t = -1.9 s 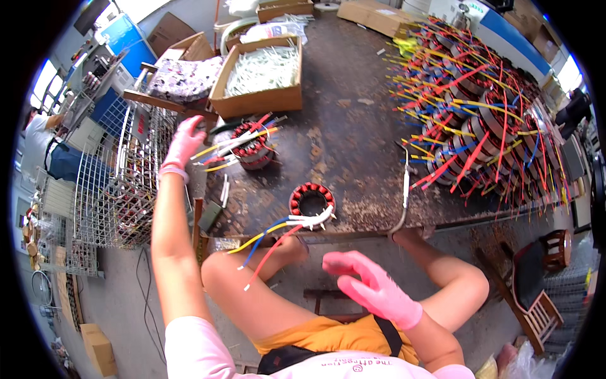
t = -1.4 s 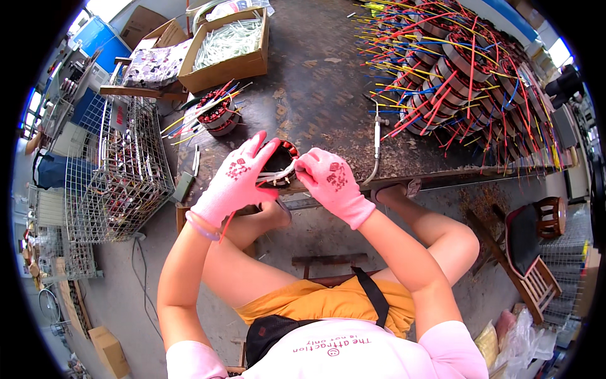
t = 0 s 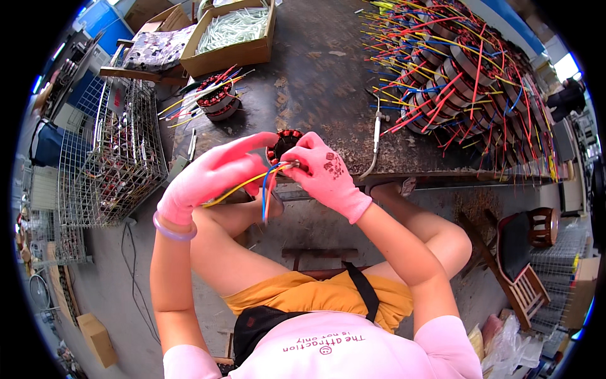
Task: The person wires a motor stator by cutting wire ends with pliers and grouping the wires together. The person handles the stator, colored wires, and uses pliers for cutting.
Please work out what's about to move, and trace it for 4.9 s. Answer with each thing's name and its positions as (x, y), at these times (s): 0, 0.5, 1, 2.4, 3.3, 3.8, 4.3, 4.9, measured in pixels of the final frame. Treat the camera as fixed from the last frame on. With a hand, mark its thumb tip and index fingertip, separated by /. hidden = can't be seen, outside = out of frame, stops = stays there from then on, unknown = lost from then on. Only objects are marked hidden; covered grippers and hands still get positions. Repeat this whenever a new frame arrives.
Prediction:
motor stator with red, blue and yellow leads: (287, 152) (285, 152) (286, 152) (287, 150) (286, 157) (294, 162) stops
short white insulating sleeve: hidden (299, 157) (221, 115) (198, 147) stops
left hand: (256, 160)/(273, 141) (298, 162)/(292, 156) (219, 134)/(225, 129) (284, 166)/(289, 154) (284, 178)/(301, 134) (301, 179)/(290, 132) stops
right hand: (290, 173)/(288, 160) (312, 190)/(305, 177) (311, 192)/(305, 176) (305, 183)/(300, 169) (291, 174)/(286, 195) (325, 195)/(326, 195) (314, 178)/(321, 207) (318, 187)/(327, 191)

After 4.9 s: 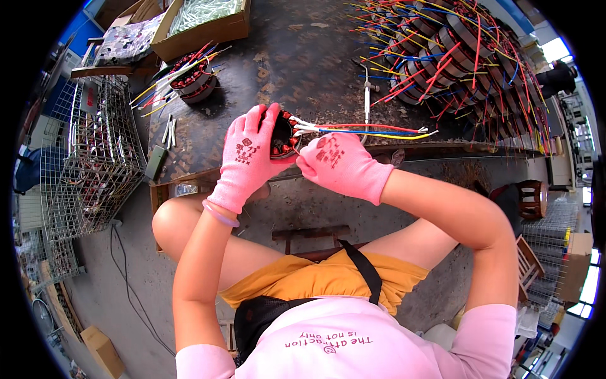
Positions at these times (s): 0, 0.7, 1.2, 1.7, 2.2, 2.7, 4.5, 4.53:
left hand: (289, 154)/(276, 104) (290, 157)/(275, 106) (289, 158)/(275, 107) (273, 168)/(280, 107) (278, 162)/(288, 110) (255, 132)/(269, 112) (273, 138)/(284, 112) (272, 138)/(282, 113)
right hand: (308, 163)/(318, 168) (329, 155)/(317, 183) (305, 162)/(319, 180) (321, 156)/(316, 140) (288, 125)/(289, 118) (283, 120)/(277, 117) (311, 128)/(312, 115) (311, 132)/(307, 115)

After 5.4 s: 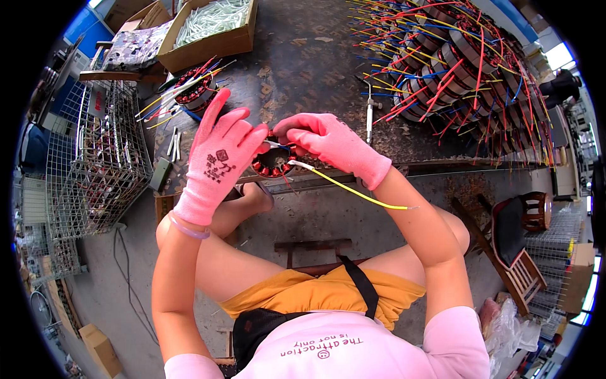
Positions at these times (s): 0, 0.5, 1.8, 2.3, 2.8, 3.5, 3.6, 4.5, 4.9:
left hand: (257, 149)/(266, 127) (255, 160)/(256, 147) (287, 176)/(292, 127) (270, 164)/(293, 118) (259, 166)/(272, 148) (280, 179)/(284, 129) (280, 178)/(284, 128) (278, 178)/(276, 122) (280, 175)/(277, 121)
right hand: (285, 139)/(279, 138) (303, 152)/(311, 144) (300, 169)/(295, 157) (280, 137)/(276, 136) (304, 156)/(310, 148) (311, 155)/(315, 161) (312, 154)/(316, 161) (309, 145)/(308, 156) (360, 119)/(369, 131)

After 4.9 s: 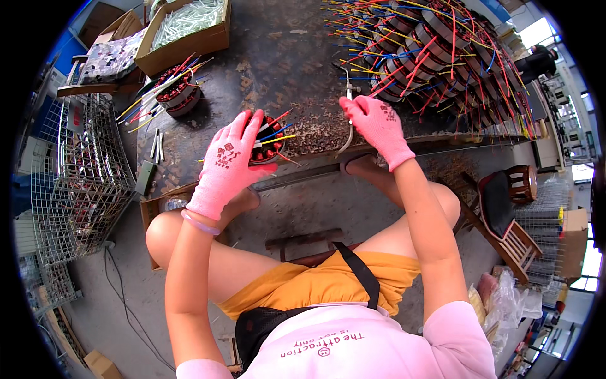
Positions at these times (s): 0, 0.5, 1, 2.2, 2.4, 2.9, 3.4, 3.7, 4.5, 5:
metal gas torch with hose: (349, 98) (347, 106) (319, 212) (312, 231) (307, 234) (319, 211) (299, 205) (297, 200) (367, 162) (357, 162)
left hand: (266, 166)/(259, 112) (263, 156)/(258, 102) (287, 155)/(293, 146) (260, 210)/(265, 186) (255, 215)/(258, 189) (266, 166)/(274, 145) (251, 185)/(255, 171) (247, 189)/(253, 163) unknown
right hand: (340, 103)/(349, 115) (339, 114)/(345, 110) (324, 225)/(303, 222) (295, 232)/(309, 217) (293, 239)/(297, 221) (306, 226)/(304, 208) (290, 223)/(290, 201) (288, 216)/(288, 199) (352, 176)/(341, 172) (344, 178)/(332, 176)

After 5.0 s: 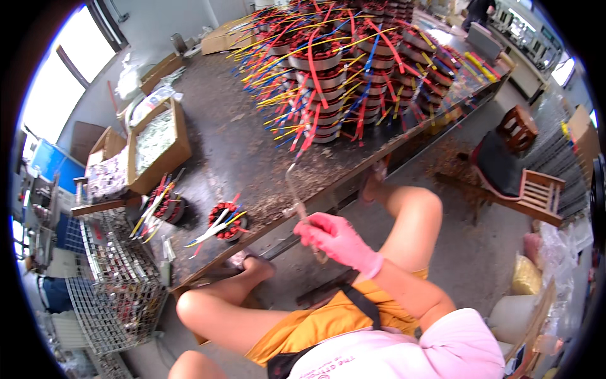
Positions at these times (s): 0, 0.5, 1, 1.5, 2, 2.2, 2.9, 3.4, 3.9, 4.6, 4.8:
metal gas torch with hose: (303, 216) (283, 237) (269, 256) (272, 233) (275, 237) (274, 246) (285, 244) (299, 212) (356, 151) (295, 230) (293, 232)
left hand: outside (262, 244)/(255, 229) (247, 250)/(257, 244) (240, 236)/(250, 226) (255, 235)/(265, 228) (252, 240)/(269, 234) (267, 241)/(289, 240) (158, 276)/(158, 272) (155, 274)/(145, 272) (163, 264)/(153, 262) (174, 270)/(163, 269)
right hand: (305, 231)/(297, 232) (290, 252)/(287, 256) (281, 263)/(275, 263) (280, 242)/(276, 246) (284, 247)/(282, 256) (283, 255)/(281, 267) (290, 252)/(284, 269) (301, 226)/(297, 215) (355, 164)/(337, 166) (303, 236)/(300, 246) (300, 237)/(297, 248)

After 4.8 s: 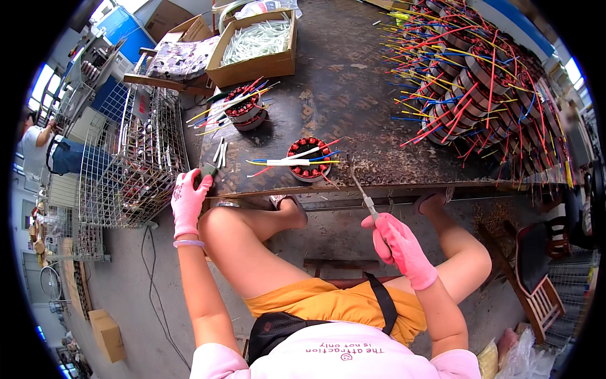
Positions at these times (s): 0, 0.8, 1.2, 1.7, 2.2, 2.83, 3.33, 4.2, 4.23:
metal gas torch with hose: (372, 208) (358, 226) (353, 231) (353, 232) (360, 231) (365, 218) (363, 224) (382, 227) (382, 228)
dark green lighter: (205, 174) (293, 189) (296, 188) (296, 187) (203, 171) (207, 180) stops
left hand: (210, 178)/(196, 171) (297, 197)/(303, 173) (310, 194)/(299, 180) (313, 192)/(301, 184) (199, 167)/(192, 155) (275, 177)/(276, 171) (344, 207)/(362, 216) (312, 180)/(303, 140) (317, 181)/(306, 137)
right hand: (379, 218)/(364, 224) (364, 244)/(352, 246) (361, 246)/(347, 243) (361, 247)/(347, 246) (368, 244)/(352, 249) (376, 229)/(357, 237) (379, 233)/(354, 245) (386, 241)/(372, 246) (387, 241)/(373, 245)

